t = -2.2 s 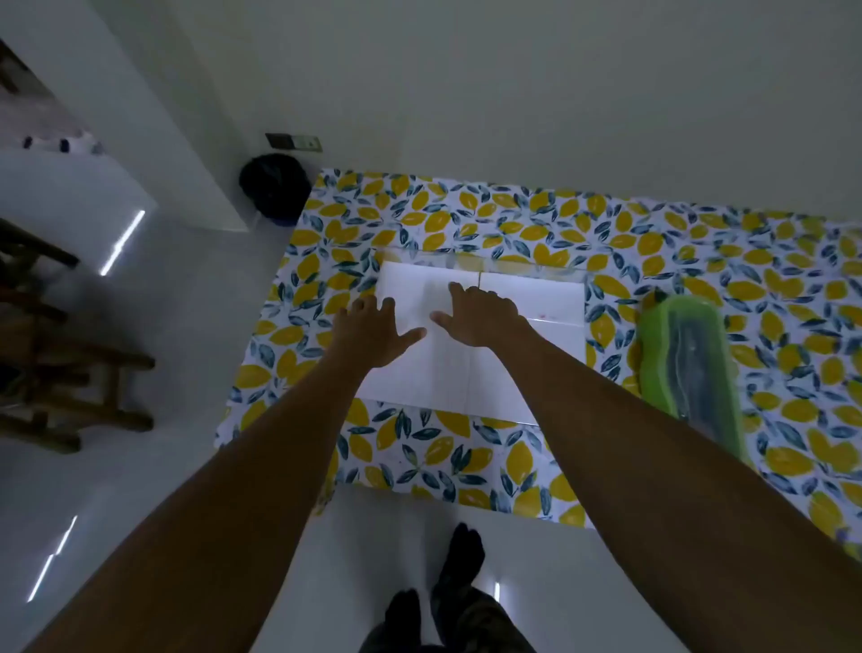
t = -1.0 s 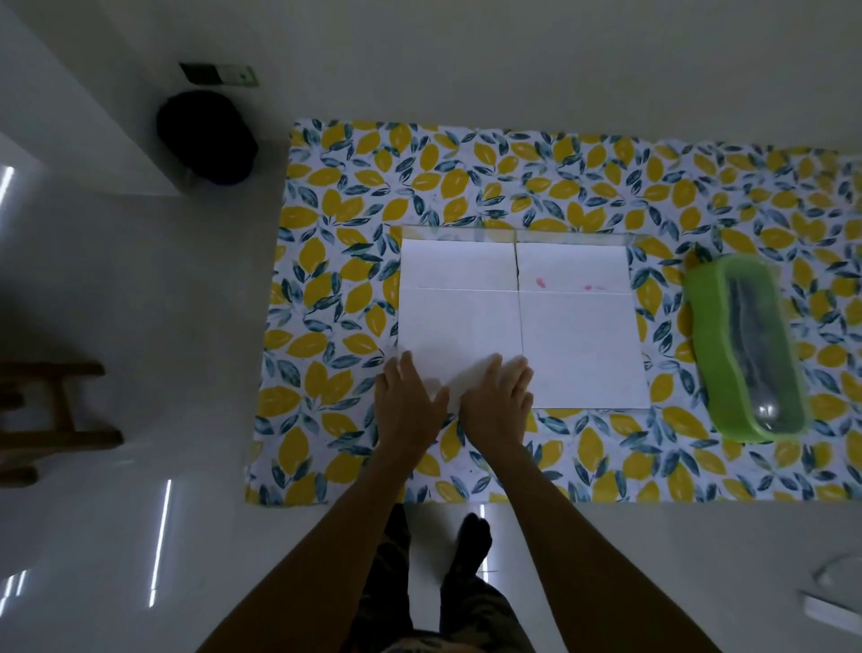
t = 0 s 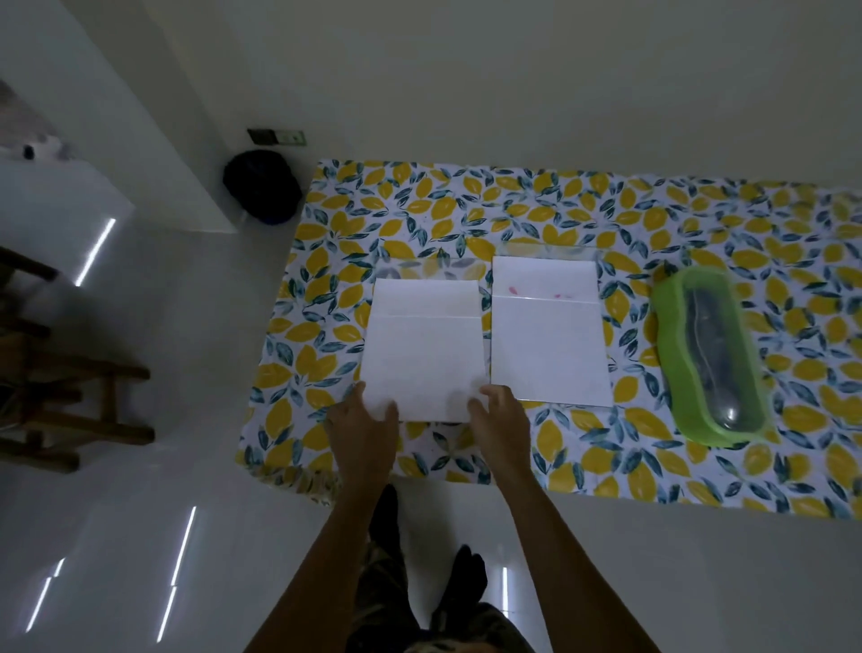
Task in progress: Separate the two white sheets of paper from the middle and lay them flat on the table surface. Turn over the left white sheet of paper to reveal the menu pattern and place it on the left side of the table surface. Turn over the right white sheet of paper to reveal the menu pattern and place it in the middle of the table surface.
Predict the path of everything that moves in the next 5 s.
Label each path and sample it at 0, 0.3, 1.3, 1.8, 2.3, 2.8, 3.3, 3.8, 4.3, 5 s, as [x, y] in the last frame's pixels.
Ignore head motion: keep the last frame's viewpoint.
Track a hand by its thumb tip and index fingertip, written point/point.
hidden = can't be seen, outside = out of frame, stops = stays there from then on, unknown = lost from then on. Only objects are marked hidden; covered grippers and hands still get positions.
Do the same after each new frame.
Thai food menu in clear stand: [424, 346] [427, 352] [417, 229] [420, 234] stops
Chinese food menu in clear stand: [548, 329] [548, 329] [548, 329] [548, 329] [548, 329] [548, 327] [574, 310] [610, 271] [598, 236] [581, 241]
left hand: [393, 403]/[361, 389] [378, 382]/[338, 368] [376, 180]/[354, 188] [376, 237]/[347, 224] [462, 329]/[426, 313] [535, 389]/[502, 369] [569, 350]/[520, 338] [569, 266]/[537, 233] [559, 204]/[531, 195] [550, 237]/[503, 223]
right hand: [471, 399]/[480, 387] [493, 395]/[507, 375] [492, 176]/[493, 186] [491, 207]/[506, 196] [547, 300]/[556, 290] [603, 389]/[610, 372] [636, 352]/[650, 341] [691, 273]/[694, 263] [671, 200]/[679, 218] [631, 241]/[657, 236]

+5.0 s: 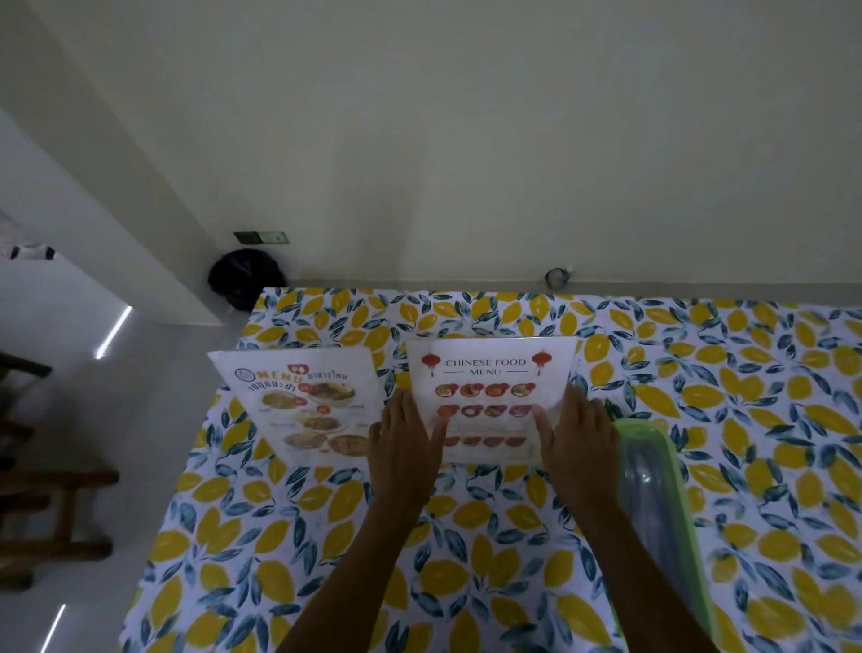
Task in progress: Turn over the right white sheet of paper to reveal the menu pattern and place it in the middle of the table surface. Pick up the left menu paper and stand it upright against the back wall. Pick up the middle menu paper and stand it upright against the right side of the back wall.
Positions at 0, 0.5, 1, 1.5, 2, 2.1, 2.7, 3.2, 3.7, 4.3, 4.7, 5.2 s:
Thai food menu in clear stand: [310, 411] [310, 411] [310, 411] [315, 411] [285, 375] [272, 348] [272, 248] stops
left hand: [445, 411]/[402, 389] [431, 500]/[395, 441] [287, 522]/[253, 464] [280, 451]/[246, 412] [240, 405]/[223, 408] [228, 381]/[211, 383] [228, 268]/[224, 273] [241, 274]/[236, 277] [233, 279]/[213, 275] [242, 398]/[216, 360] [359, 527]/[328, 454] [430, 459]/[387, 415]
right hand: [538, 410]/[572, 397] [484, 504]/[539, 479] [349, 510]/[409, 480] [360, 443]/[405, 425] [345, 394]/[358, 407] [330, 369]/[346, 380] [311, 266]/[328, 277] [317, 264]/[332, 274] [314, 283]/[344, 281] [237, 418]/[299, 356] [404, 571]/[460, 485] [548, 477]/[582, 435]

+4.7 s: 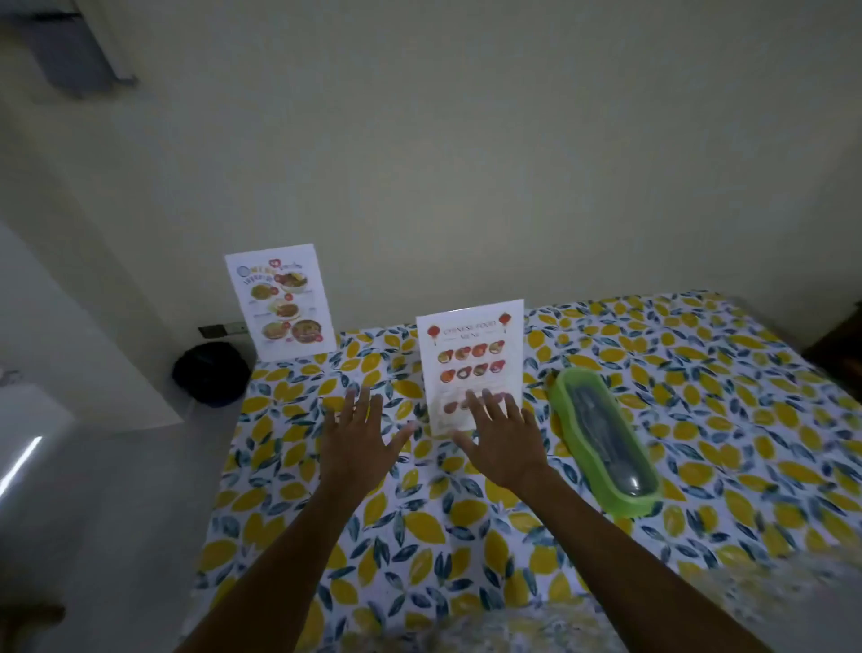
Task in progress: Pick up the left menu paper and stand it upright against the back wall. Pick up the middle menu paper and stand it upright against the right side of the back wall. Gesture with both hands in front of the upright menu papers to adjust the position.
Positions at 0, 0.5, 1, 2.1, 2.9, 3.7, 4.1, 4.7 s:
Chinese food menu in clear stand: [473, 369] [473, 369] [483, 343] [717, 239] [710, 243] [724, 232] stops
left hand: [412, 426]/[374, 399] [443, 403]/[402, 389] [453, 368]/[432, 374] [684, 261]/[663, 263] [674, 270]/[657, 272] [687, 258]/[647, 246] [715, 191]/[670, 177] [643, 156]/[580, 137]
right hand: [453, 427]/[473, 390] [526, 398]/[540, 372] [535, 349]/[538, 350] [750, 252]/[751, 253] [735, 268]/[735, 272] [747, 258]/[754, 252] [786, 192]/[800, 182] [705, 149]/[723, 128]

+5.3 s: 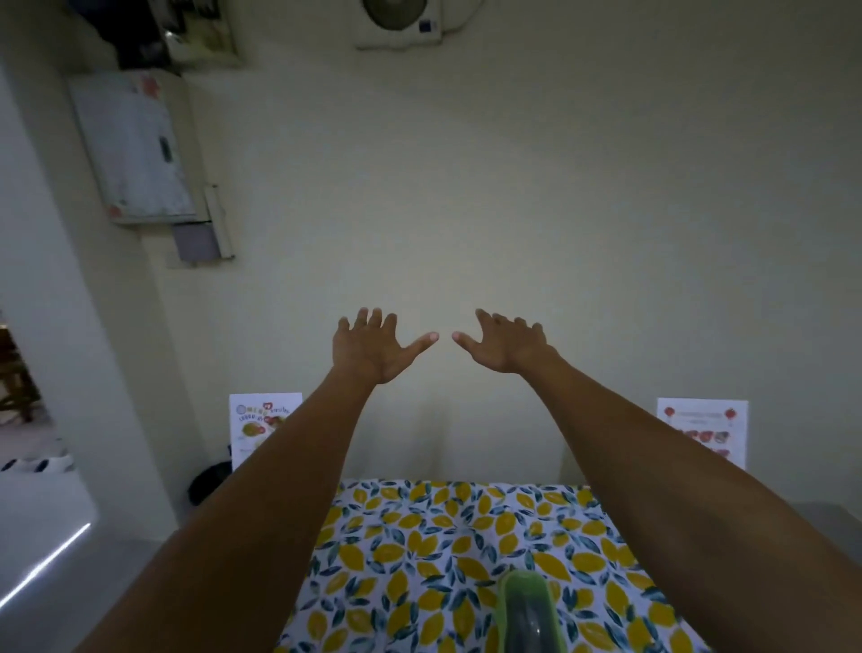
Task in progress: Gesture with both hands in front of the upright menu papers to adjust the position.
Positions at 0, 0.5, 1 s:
left hand: [434, 335]/[389, 314] [478, 323]/[429, 306] [492, 347]/[440, 311]
right hand: [455, 334]/[482, 313] [486, 323]/[513, 303] [483, 341]/[517, 303]

